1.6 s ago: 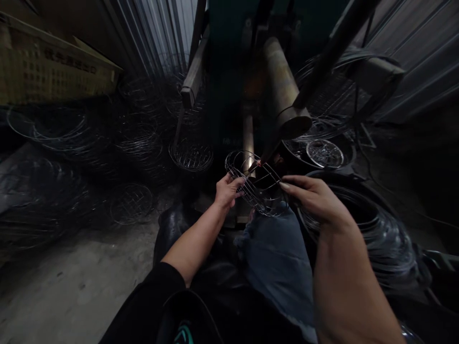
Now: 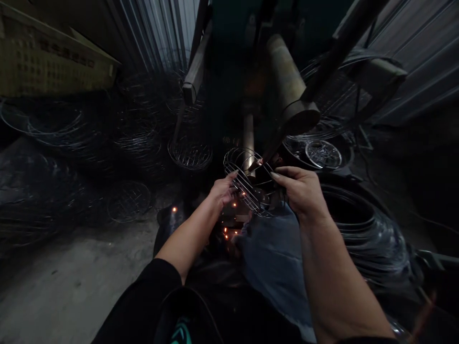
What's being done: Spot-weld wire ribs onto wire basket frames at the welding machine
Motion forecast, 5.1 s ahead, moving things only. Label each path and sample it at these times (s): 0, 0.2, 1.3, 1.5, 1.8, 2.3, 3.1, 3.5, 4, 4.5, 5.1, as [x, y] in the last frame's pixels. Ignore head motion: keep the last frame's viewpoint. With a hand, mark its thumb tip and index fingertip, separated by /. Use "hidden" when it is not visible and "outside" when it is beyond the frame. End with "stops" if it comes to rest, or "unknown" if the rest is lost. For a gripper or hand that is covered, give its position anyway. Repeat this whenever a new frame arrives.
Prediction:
round wire basket with ribs: [253, 182] [255, 182] [264, 187] [264, 187] [264, 186] [265, 188] [257, 185] stops
left hand: [238, 170]/[238, 178] [236, 175]/[238, 180] [274, 181]/[273, 183] [274, 182]/[271, 183] [274, 179]/[270, 181] [262, 175]/[260, 174] [247, 203]/[244, 182] [250, 196]/[243, 176] [252, 194]/[243, 174] [253, 194]/[241, 173] [252, 190]/[237, 174]
right hand: [268, 174]/[270, 172] [274, 177]/[275, 175] [284, 197]/[284, 194] [284, 198]/[285, 193] [286, 196]/[285, 193] [282, 192]/[280, 188] [282, 218]/[282, 209] [278, 200]/[278, 194] [278, 188]/[280, 184] [274, 175]/[275, 172] [280, 186]/[279, 179]

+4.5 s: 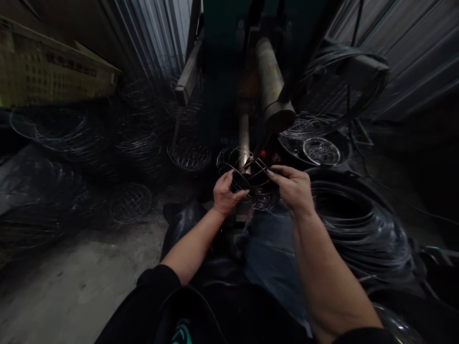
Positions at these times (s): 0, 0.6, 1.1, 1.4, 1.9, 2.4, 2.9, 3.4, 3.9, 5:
left hand: [249, 191]/[237, 171] [248, 187]/[233, 172] [249, 186]/[238, 177] [247, 185]/[237, 177] [243, 180]/[236, 179] [243, 180]/[239, 183] [241, 179]/[238, 181] [235, 174]/[235, 181] [235, 178]/[239, 184] [226, 181]/[239, 186]
right hand: [266, 170]/[267, 168] [271, 181]/[272, 175] [275, 182]/[277, 177] [273, 176]/[274, 172] [264, 168]/[265, 165] [272, 177]/[275, 172] [278, 178]/[276, 173] [271, 174]/[274, 168] [280, 183]/[284, 177] [279, 189]/[282, 183]

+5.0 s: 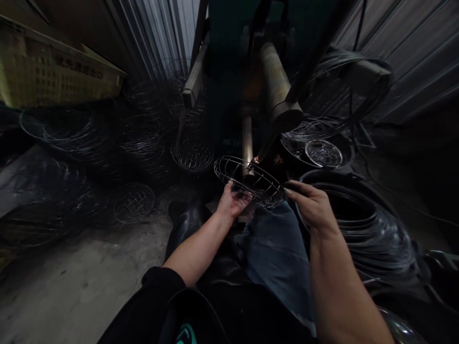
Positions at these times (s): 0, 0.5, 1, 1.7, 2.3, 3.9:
left hand: [229, 181]/[242, 186] [231, 178]/[245, 185] [235, 179]/[244, 190] [254, 192]/[242, 172] [255, 193]/[241, 174] [252, 184]/[241, 174]
right hand: [283, 190]/[285, 184] [278, 178]/[280, 175] [281, 179]/[284, 175] [275, 179]/[278, 174] [282, 191]/[283, 186] [275, 175]/[279, 170]

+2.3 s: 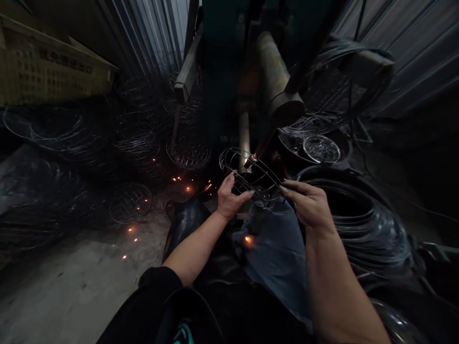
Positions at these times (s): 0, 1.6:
left hand: [253, 192]/[239, 172] [250, 183]/[239, 173]
right hand: [280, 189]/[282, 184] [273, 173]/[277, 168]

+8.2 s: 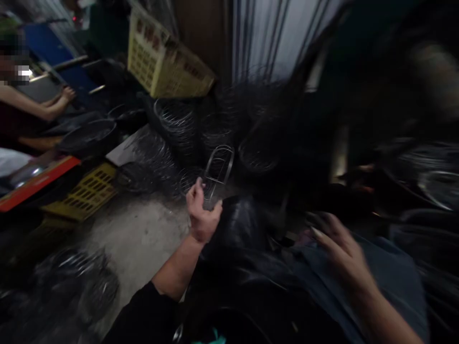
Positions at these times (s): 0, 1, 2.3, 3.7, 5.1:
open wire basket frame: [217, 175] [316, 232] [348, 235] [334, 240] [344, 199]
left hand: [219, 201]/[200, 180] [306, 224]/[307, 197] [369, 269]/[400, 257] outside [314, 197]/[321, 187]
right hand: [314, 228]/[316, 210] outside/[458, 277] outside unknown

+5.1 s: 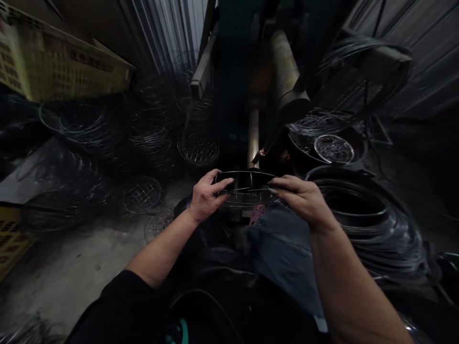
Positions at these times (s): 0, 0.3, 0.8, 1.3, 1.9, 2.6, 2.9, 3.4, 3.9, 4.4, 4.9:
open wire basket frame: [246, 189] [251, 184] [254, 171] [253, 166] [252, 166] [252, 161] [255, 161] [262, 171] [258, 176] [256, 170] [260, 176]
left hand: [227, 193]/[231, 181] [234, 187]/[238, 185] [239, 178]/[238, 178] [239, 173]/[239, 171] [239, 173]/[238, 172] [240, 168]/[239, 166] [240, 171]/[236, 157] [264, 189]/[246, 166] [259, 186]/[245, 164] [258, 179]/[243, 160] [262, 183]/[247, 164]
right hand: [270, 189]/[268, 185] [279, 180]/[279, 179] [279, 167]/[282, 171] [277, 161]/[281, 164] [278, 161]/[281, 164] [279, 155]/[280, 158] [283, 159]/[287, 158] [286, 190]/[289, 188] [276, 187]/[274, 187] [273, 177]/[268, 178] [276, 198]/[278, 194]

